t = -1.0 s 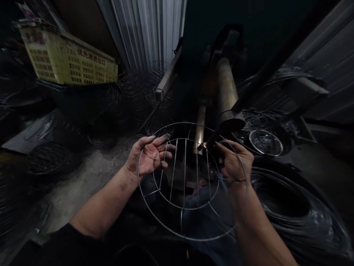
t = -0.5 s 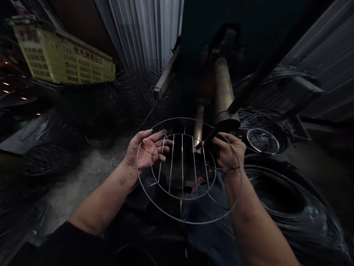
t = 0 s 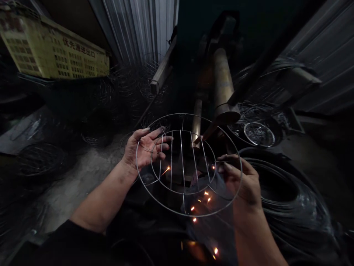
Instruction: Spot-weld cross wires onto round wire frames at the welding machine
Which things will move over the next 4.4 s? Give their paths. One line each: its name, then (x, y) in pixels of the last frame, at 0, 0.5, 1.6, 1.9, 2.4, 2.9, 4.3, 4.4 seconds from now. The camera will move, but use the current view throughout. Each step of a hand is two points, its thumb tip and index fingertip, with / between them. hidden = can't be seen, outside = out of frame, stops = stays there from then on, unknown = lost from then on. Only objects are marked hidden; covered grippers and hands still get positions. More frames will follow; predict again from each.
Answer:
round wire rack: (188, 163) (184, 165) (183, 156) (188, 167) (186, 163) (190, 165) (188, 169) (186, 167)
left hand: (148, 131)/(166, 129) (141, 158)/(154, 135) (156, 132)/(174, 134) (155, 151)/(177, 144) (153, 159)/(169, 145) (155, 163)/(169, 148) (182, 163)/(191, 147) (180, 161)/(187, 145)
right hand: (223, 164)/(227, 157) (214, 144)/(218, 142) (221, 164)/(226, 160) (218, 144)/(222, 142) (205, 130)/(206, 128) (202, 131)/(206, 129) (219, 142)/(221, 141) (215, 139)/(218, 138)

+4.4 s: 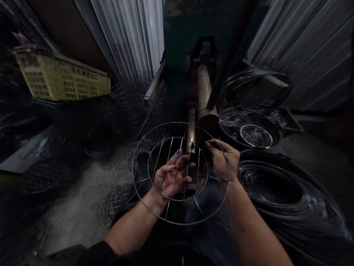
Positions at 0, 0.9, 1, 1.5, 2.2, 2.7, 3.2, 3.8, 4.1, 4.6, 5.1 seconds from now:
round wire rack: (180, 171) (179, 164) (180, 164) (178, 172) (177, 164) (177, 166) (177, 168) (174, 168) (178, 165) (187, 171) (203, 184)
left hand: (174, 166)/(180, 150) (170, 159)/(176, 146) (167, 154)/(177, 144) (180, 171)/(180, 147) (179, 161)/(176, 141) (173, 160)/(177, 142) (181, 170)/(176, 147) (177, 165)/(169, 145) (180, 163)/(170, 144) (170, 151)/(181, 153) (180, 166)/(200, 162)
right hand: (205, 143)/(208, 142) (200, 144)/(203, 137) (207, 157)/(212, 145) (208, 146)/(211, 143) (200, 135)/(201, 134) (201, 142)/(204, 137) (206, 146)/(210, 146) (199, 140)/(203, 138) (197, 137)/(202, 134) (214, 168)/(219, 156) (235, 179)/(239, 175)

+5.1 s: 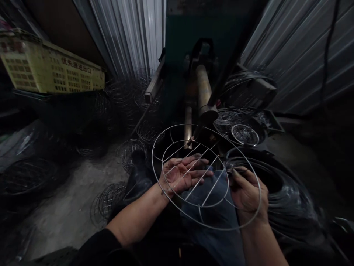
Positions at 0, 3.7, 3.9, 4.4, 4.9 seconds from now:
round wire rack: hidden (124, 155) (155, 197) (187, 178) (190, 160)
left hand: (181, 160)/(200, 156) (116, 174)/(121, 168) (132, 222)/(144, 219) (150, 195)/(157, 157) (145, 144)/(157, 138)
right hand: (231, 171)/(234, 168) (203, 182)/(207, 179) (204, 170)/(190, 174) (236, 178)/(217, 175) (216, 179)/(212, 160)

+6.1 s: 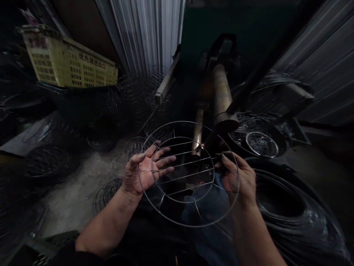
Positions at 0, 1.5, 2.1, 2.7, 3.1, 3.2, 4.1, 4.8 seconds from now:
round wire rack: (187, 172) (180, 155) (183, 161) (185, 168) (181, 163) (181, 162) (182, 157) (180, 158)
left hand: (147, 154)/(161, 143) (154, 173)/(148, 151) (146, 177)/(149, 165) (181, 161)/(194, 152) (185, 159)/(191, 146) (184, 158)/(191, 144) (174, 146)/(187, 140) (181, 153)/(176, 138)
right hand: (223, 156)/(226, 153) (210, 141)/(212, 139) (211, 148)/(215, 143) (222, 160)/(227, 157) (217, 148)/(220, 148) (216, 147)/(219, 146) (216, 177)/(220, 169) (210, 141)/(212, 138)

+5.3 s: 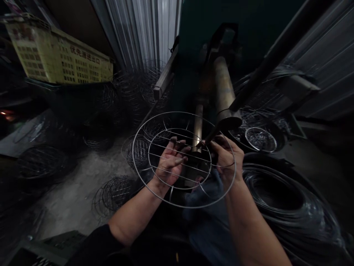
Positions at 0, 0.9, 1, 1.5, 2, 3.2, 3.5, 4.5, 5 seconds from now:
round wire rack: (183, 159) (206, 187) (202, 191) (187, 173) (184, 165) (186, 170) (183, 160) (182, 158) (194, 175)
left hand: (182, 161)/(177, 139) (182, 165)/(205, 161) (184, 172)/(203, 160) (178, 165)/(188, 151) (176, 159)/(184, 145) (178, 158)/(187, 145) (176, 153)/(184, 138) (172, 142)/(186, 135) (188, 173)/(189, 145)
right hand: (211, 143)/(215, 139) (241, 186)/(245, 181) (234, 173)/(238, 170) (216, 146)/(222, 145) (210, 137)/(213, 135) (223, 151)/(226, 149) (218, 143)/(222, 142) (218, 175)/(223, 165) unknown

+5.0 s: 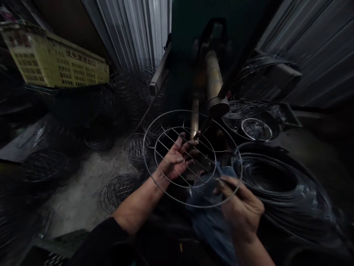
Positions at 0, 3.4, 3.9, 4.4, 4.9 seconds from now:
round wire rack: (190, 158) (115, 194) (111, 192) hidden hidden
round wire rack: hidden (135, 150) (137, 148) (135, 152) (174, 165)
left hand: (185, 159)/(186, 135) (130, 200)/(128, 197) (139, 152)/(137, 151) (123, 180)/(128, 176) (143, 182)/(139, 152)

